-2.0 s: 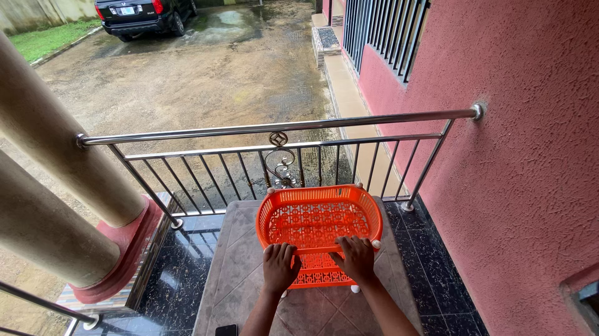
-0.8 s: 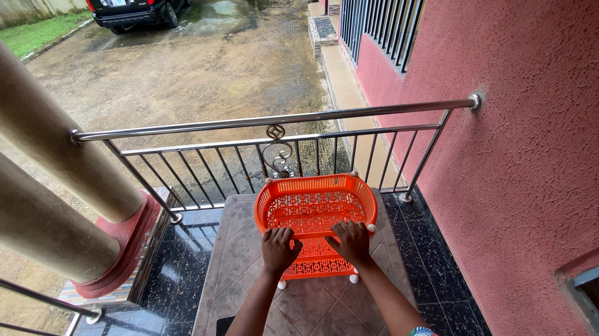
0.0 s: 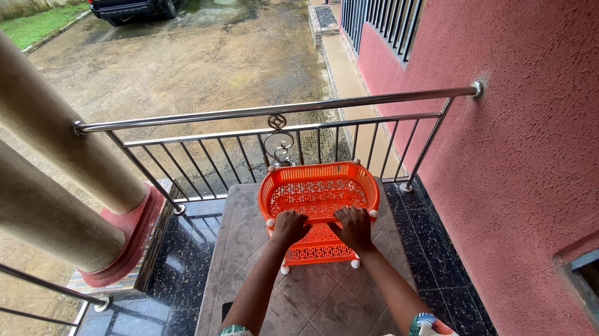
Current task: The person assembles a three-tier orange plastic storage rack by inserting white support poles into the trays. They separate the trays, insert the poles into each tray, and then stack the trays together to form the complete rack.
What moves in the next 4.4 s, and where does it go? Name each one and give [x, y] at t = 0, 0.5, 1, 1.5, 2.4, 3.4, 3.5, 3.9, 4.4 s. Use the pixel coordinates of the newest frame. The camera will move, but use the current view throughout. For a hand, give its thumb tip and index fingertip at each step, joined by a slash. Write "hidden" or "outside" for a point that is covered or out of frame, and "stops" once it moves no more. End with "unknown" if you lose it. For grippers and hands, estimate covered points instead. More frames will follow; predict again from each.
left hand: [309, 225]/[302, 225] [311, 224]/[309, 217] [301, 220]/[301, 215] [289, 211]/[284, 208] [277, 213]/[274, 217] [277, 196]/[279, 197] [274, 197]/[277, 201] [249, 197]/[259, 209] [239, 199]/[259, 208]
right hand: [327, 220]/[338, 216] [327, 223]/[336, 216] [331, 219]/[332, 211] [344, 205]/[345, 198] [353, 202]/[376, 181] [375, 194]/[373, 199] [372, 193]/[370, 197] [360, 190]/[356, 198] [367, 184]/[353, 191]

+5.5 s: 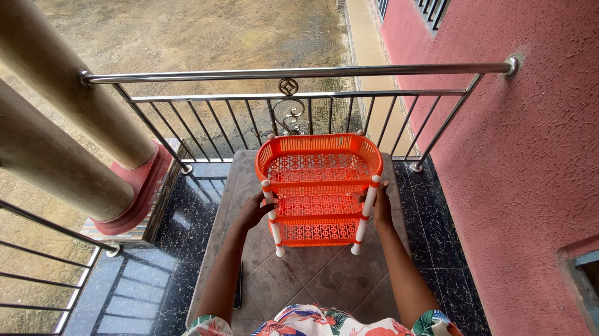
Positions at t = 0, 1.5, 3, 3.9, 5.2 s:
left hand: [276, 205]/[274, 196] [246, 328]/[232, 299] [238, 317]/[232, 291] [231, 313]/[227, 284] [281, 189]/[252, 167]
right hand: [388, 183]/[366, 195] [338, 223]/[349, 218] [332, 217]/[343, 211] [336, 220]/[349, 213] [355, 196]/[372, 173]

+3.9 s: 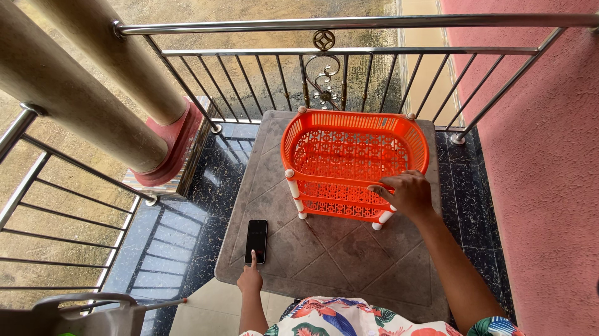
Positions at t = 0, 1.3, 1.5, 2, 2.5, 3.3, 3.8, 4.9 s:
orange three-tier plastic rack: [352, 164] [350, 157] [349, 153] [348, 153] [350, 148] [355, 146] [334, 147] [351, 158]
left hand: [256, 270]/[253, 243] [314, 156]/[285, 130] [309, 133]/[292, 111] [335, 134]/[324, 127] [321, 111]/[307, 116] [317, 111]/[312, 116] [354, 146]/[346, 139] [362, 161]/[348, 156]
right hand: [371, 192]/[384, 186] [393, 170]/[416, 146] [403, 141]/[416, 122] [391, 141]/[424, 117] [404, 175]/[425, 161] [399, 165]/[413, 159] [389, 182]/[390, 179] [379, 160]/[385, 155]

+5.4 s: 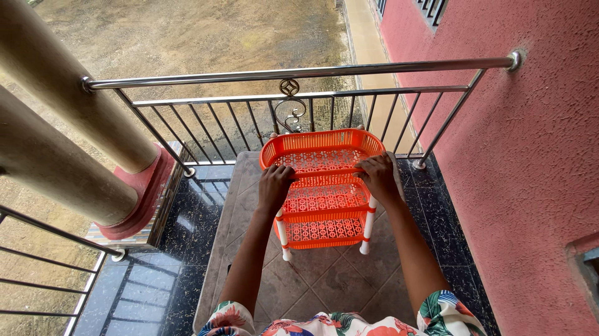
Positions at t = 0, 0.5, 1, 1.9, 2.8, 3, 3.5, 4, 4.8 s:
orange three-tier plastic rack: [323, 188] [321, 186] [320, 186] [321, 187] [343, 187] [342, 188] [347, 191] [339, 182] [338, 181]
left hand: [295, 178]/[289, 176] [288, 176]/[283, 169] [277, 181]/[264, 171] [272, 182]/[279, 186] [316, 189]/[310, 181] [315, 188]/[304, 179] [327, 188]/[317, 179] [335, 194]/[324, 178] [342, 202]/[330, 194]
right hand: [354, 173]/[357, 166] [322, 171]/[325, 166] [323, 170]/[327, 167] [317, 175]/[326, 166] [304, 176]/[316, 173] [304, 176]/[314, 174] [315, 174]/[323, 171] [326, 175]/[335, 173] [319, 162]/[325, 152]

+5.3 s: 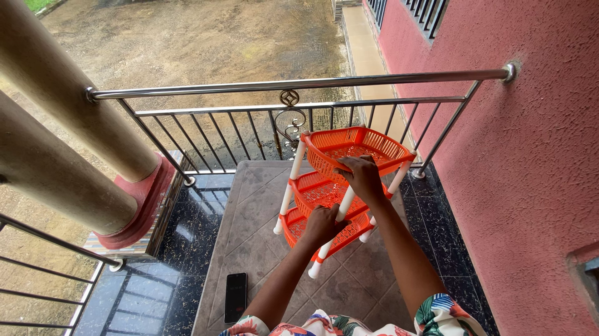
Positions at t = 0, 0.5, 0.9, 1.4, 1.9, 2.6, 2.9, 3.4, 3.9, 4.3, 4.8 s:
orange three-tier plastic rack: [343, 189] [346, 188] [342, 185] [332, 200] [333, 204] [325, 190] [322, 193] [318, 194] [317, 198] stops
left hand: [351, 224]/[337, 216] [355, 224]/[343, 215] [338, 202]/[329, 199] [291, 193]/[291, 205] [285, 191]/[286, 187] [273, 186]/[275, 188] [271, 189]/[274, 195] [264, 197]/[273, 196] [267, 203]/[272, 209] [279, 206]/[261, 198] [324, 204]/[317, 188]
right hand: [334, 172]/[339, 161] [348, 169]/[352, 157] [363, 170]/[371, 147] [385, 193]/[391, 188] [389, 185]/[385, 184] [374, 190]/[374, 187] [370, 195]/[371, 189] [360, 211]/[363, 201] [364, 202]/[364, 199] [372, 191]/[376, 190] [371, 194]/[372, 194]

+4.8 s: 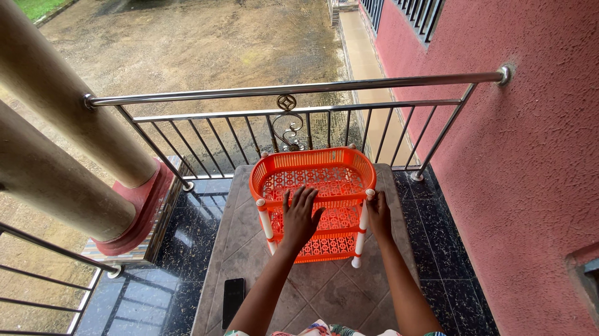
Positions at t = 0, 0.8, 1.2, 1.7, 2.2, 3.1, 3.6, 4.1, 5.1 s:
orange three-tier plastic rack: [314, 203] [309, 201] [295, 200] [285, 204] [277, 203] [277, 204] [281, 202] [289, 202] [319, 201]
left hand: [321, 206]/[314, 191] [344, 204]/[332, 198] [340, 198]/[326, 195] [320, 196]/[306, 196] [319, 186]/[309, 187] [316, 177]/[303, 175] [329, 182]/[315, 178] [324, 194]/[316, 189] [291, 212]/[288, 198]
right hand: [368, 196]/[369, 196] [351, 204]/[361, 194] [335, 204]/[342, 198] [317, 204]/[324, 198] [305, 210]/[316, 188] [300, 204]/[309, 196] [309, 208]/[317, 201] [323, 204]/[330, 206] [374, 193]/[373, 192]

